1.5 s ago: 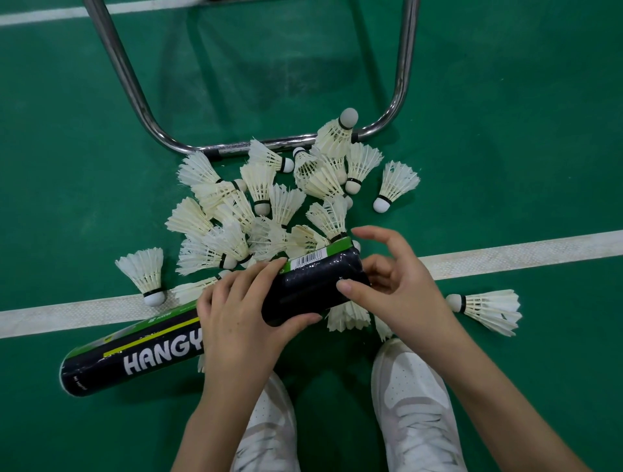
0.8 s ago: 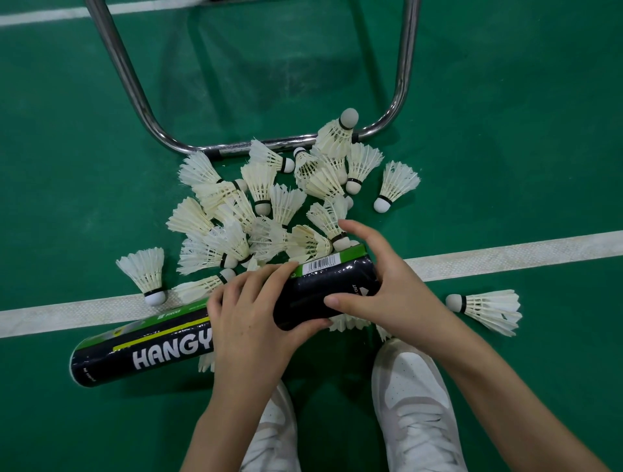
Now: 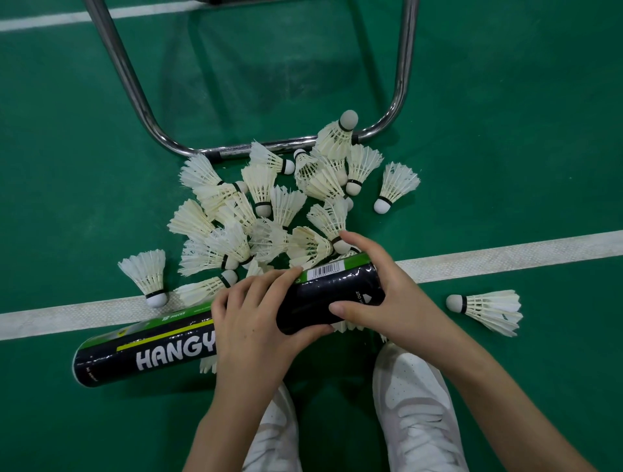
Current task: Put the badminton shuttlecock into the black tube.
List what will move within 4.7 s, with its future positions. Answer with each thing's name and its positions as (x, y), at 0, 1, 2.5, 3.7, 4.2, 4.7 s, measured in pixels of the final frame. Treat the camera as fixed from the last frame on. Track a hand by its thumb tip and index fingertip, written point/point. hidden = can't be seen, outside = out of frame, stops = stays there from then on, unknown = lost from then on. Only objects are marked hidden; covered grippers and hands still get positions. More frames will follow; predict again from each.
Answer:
black shuttlecock tube: (228, 320) (212, 323) (213, 326) (212, 327) (215, 330) (217, 329)
white feather shuttlecock: (329, 221) (329, 221) (385, 244) hidden hidden hidden
left hand: (330, 320)/(297, 270) (317, 312)/(280, 268) (318, 313)/(282, 269) (319, 314)/(284, 269) (323, 321)/(287, 275) (325, 321)/(290, 274)
right hand: (327, 301)/(335, 225) (347, 208)/(342, 182) (394, 238)/(399, 208) (332, 296)/(341, 226) (338, 302)/(350, 231) (337, 304)/(343, 231)

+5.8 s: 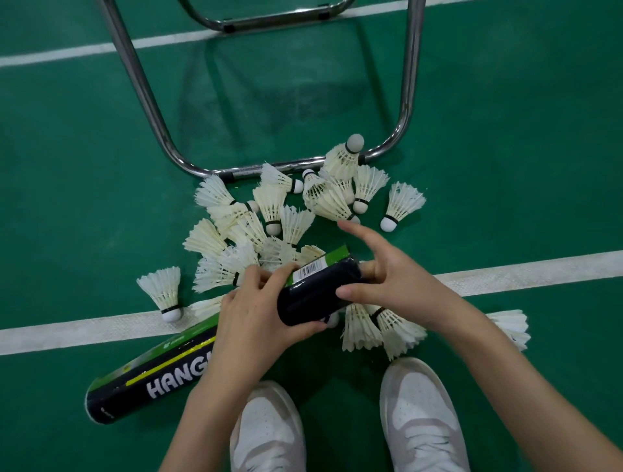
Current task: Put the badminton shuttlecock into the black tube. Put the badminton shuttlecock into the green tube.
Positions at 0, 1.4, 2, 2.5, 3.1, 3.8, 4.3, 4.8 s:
black shuttlecock tube: (226, 336) outside outside (284, 99) (292, 91) (298, 163) (315, 175) (322, 176)
left hand: (327, 324)/(299, 256) outside outside outside (442, 4)/outside (410, 94)/(348, 29) (423, 107)/(360, 44) (432, 137)/(375, 51)
right hand: (337, 291)/(334, 219) outside unknown

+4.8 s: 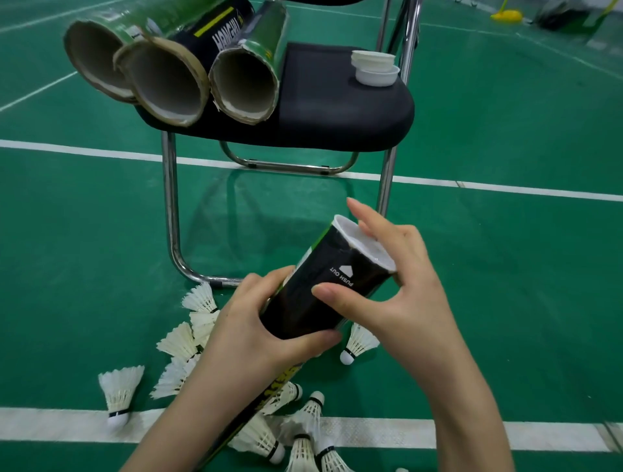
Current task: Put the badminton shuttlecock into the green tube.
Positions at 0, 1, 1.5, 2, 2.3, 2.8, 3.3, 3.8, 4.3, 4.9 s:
black shuttlecock tube: (280, 346) (260, 227) outside outside (307, 42) (310, 47) (341, 61) stops
green and gray shuttlecock tube: (257, 51) (257, 51) (257, 51) (257, 51) (257, 51) (254, 23) outside outside (145, 387) (133, 431)
white plastic tube cap: (364, 243) (469, 31) hidden outside (304, 61) (311, 88) (340, 96) stops
left hand: (343, 348)/(325, 276) (382, 223)/(361, 76) unknown
right hand: (309, 300)/(340, 201) (514, 90)/outside unknown

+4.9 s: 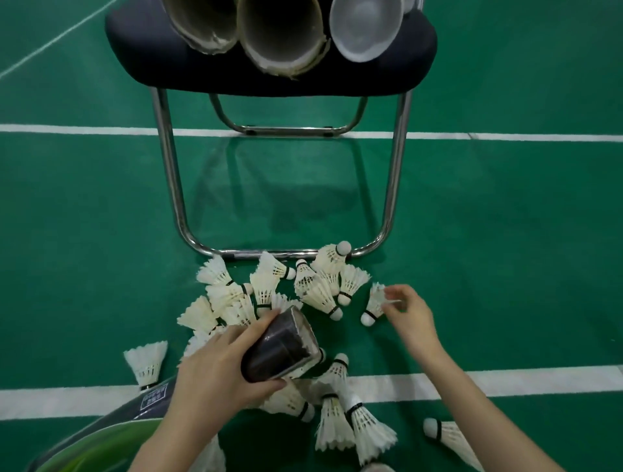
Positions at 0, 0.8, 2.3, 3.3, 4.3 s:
green and gray shuttlecock tube: (170, 404) (194, 413) (253, 313) hidden (439, 397)
left hand: (292, 379)/(275, 301) (305, 377)/(286, 304) (323, 271)/(281, 179) (283, 210)/(225, 142) (302, 366)/(301, 348)
right hand: (383, 303)/(382, 292) (376, 296)/(383, 297) (292, 304)/(311, 243) (289, 297)/(299, 192) (386, 400)/(376, 334)

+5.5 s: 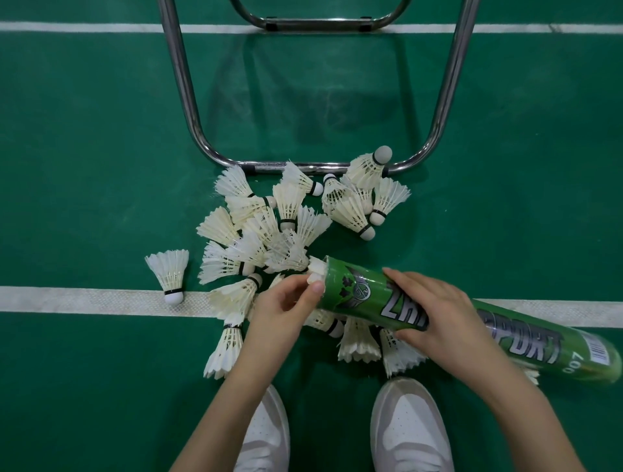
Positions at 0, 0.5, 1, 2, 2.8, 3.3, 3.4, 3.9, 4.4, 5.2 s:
green and gray shuttlecock tube: (467, 321) (442, 313) (441, 308) (463, 312) (466, 315) (463, 318) (462, 319) (452, 317) (434, 318) (431, 320)
white feather shuttlecock: (286, 252) (286, 252) (286, 252) (292, 257) (292, 271) (306, 284) (307, 286) hidden hidden hidden
left hand: (323, 284)/(330, 283) (346, 311)/(340, 289) (335, 308)/(301, 255) (290, 257)/(295, 242) (279, 279)/(291, 262) (317, 292)/(332, 266) (325, 294)/(333, 266) (334, 304)/(331, 252) (330, 302)/(324, 247) (333, 317)/(337, 263)
right hand: (388, 328)/(384, 260) (372, 330)/(357, 263) (372, 324)/(359, 255) (390, 321)/(385, 252) (389, 324)/(385, 255) (384, 329)/(375, 260) (382, 328)/(374, 261) (381, 333)/(369, 263) (364, 337)/(382, 251) (364, 346)/(371, 280)

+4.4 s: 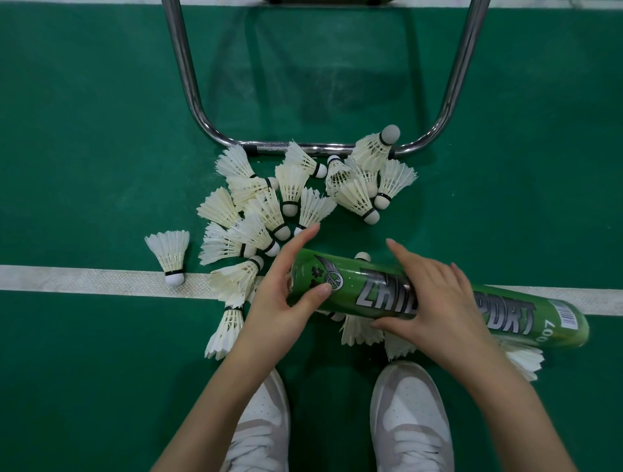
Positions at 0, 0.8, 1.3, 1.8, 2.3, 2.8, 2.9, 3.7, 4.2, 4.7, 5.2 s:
green and gray shuttlecock tube: (438, 302) (434, 304) (442, 290) (456, 292) (455, 292) (443, 300) (439, 301) (423, 298) (419, 294) (413, 297) (435, 288)
white feather shuttlecock: (235, 279) (235, 279) (237, 278) (239, 278) (251, 268) (278, 270) (277, 271) hidden hidden hidden hidden
left hand: (332, 284)/(326, 227) (334, 299)/(340, 245) (279, 260)/(279, 232) (232, 291)/(243, 271) (242, 273)/(252, 256) (279, 272)/(293, 260) (284, 273)/(296, 260) (308, 293)/(320, 256) (302, 280)/(304, 232) (313, 290)/(312, 227) (234, 235)/(238, 217)
right hand: (365, 320)/(386, 234) (364, 329)/(373, 264) (375, 308)/(386, 242) (387, 305)/(400, 254) (388, 303)/(396, 252) (376, 313)/(383, 261) (371, 315)/(377, 262) (364, 314)/(366, 257) (359, 307)/(363, 252) (356, 312)/(357, 254) (372, 296)/(381, 242)

